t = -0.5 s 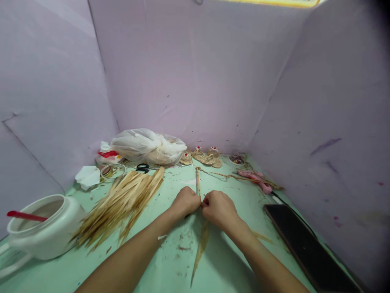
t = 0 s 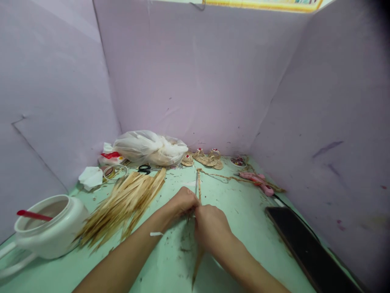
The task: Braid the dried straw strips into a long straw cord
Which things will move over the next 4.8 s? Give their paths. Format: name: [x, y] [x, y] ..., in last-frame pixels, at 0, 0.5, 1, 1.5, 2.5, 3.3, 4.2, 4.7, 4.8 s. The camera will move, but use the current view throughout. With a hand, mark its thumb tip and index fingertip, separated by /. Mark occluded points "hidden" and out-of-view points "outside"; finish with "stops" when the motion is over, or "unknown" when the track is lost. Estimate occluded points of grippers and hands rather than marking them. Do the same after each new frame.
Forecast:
dried straw strip: hidden hidden hidden hidden hidden hidden hidden [123, 184] [114, 180]

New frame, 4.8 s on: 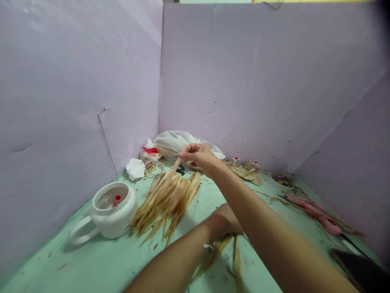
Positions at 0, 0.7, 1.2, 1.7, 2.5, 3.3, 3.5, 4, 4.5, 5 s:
dried straw strip: [170, 177] [296, 272] [295, 271] [299, 283] outside outside [262, 281] [268, 286] [275, 285] outside
right hand: [178, 155]/[186, 157] [256, 225]/[259, 228] [257, 230]/[254, 231] [258, 230]/[258, 238] [249, 232]/[250, 233] stops

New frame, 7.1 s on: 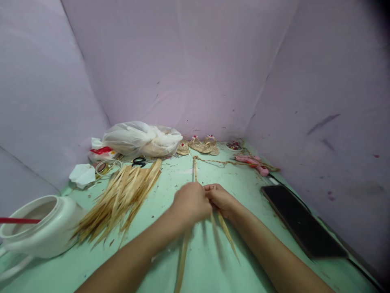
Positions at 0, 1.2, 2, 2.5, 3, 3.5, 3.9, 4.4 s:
braided straw cord: [196, 177] [198, 186] [197, 184] [198, 185] [198, 182] [198, 186] stops
left hand: [204, 204]/[204, 204] [195, 199]/[198, 202] [195, 201]/[195, 203] [193, 204]/[192, 204] [203, 210]/[204, 208] [199, 202]/[198, 205] [198, 202]/[195, 202] [197, 204]/[197, 205]
right hand: [201, 197]/[201, 198] [198, 212]/[195, 211] [199, 198]/[201, 201] [201, 201]/[200, 200] [202, 199]/[202, 196] [203, 202]/[201, 198] [208, 205]/[205, 207] [206, 195]/[209, 201]

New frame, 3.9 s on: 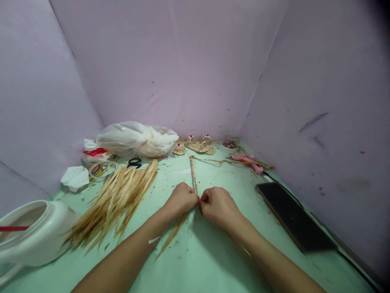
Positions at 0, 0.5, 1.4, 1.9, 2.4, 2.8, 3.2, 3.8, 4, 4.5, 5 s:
right hand: [205, 204]/[202, 206] [202, 194]/[205, 201] [198, 199]/[200, 200] [194, 204]/[196, 206] [197, 203]/[196, 204] [197, 206]/[196, 204] [198, 205]/[196, 206] [206, 204]/[202, 205] [205, 207]/[202, 211] [199, 211]/[202, 217] [199, 204]/[198, 206]

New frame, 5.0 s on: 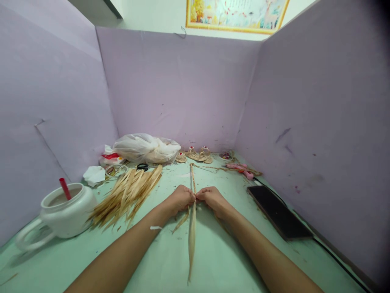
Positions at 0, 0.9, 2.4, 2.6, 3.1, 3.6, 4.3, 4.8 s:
left hand: [194, 201]/[193, 201] [201, 210]/[202, 206] [199, 203]/[197, 207] [197, 202]/[198, 205] [195, 201]/[193, 202] [195, 204]/[191, 200] [192, 204]/[191, 204] unknown
right hand: [197, 198]/[196, 200] [198, 199]/[197, 199] [197, 200]/[196, 202] [196, 200]/[195, 203] [202, 201]/[200, 202] [199, 207]/[199, 211] [198, 202]/[199, 204] [202, 203]/[201, 202]

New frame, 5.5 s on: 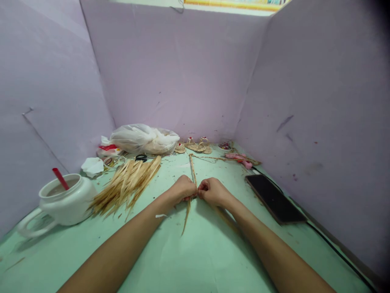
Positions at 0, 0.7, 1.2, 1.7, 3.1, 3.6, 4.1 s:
right hand: [201, 195]/[199, 195] [198, 185]/[200, 192] [197, 195]/[196, 195] [199, 194]/[198, 194] [196, 192]/[198, 198] [197, 196]/[196, 199] [200, 197]/[198, 196]

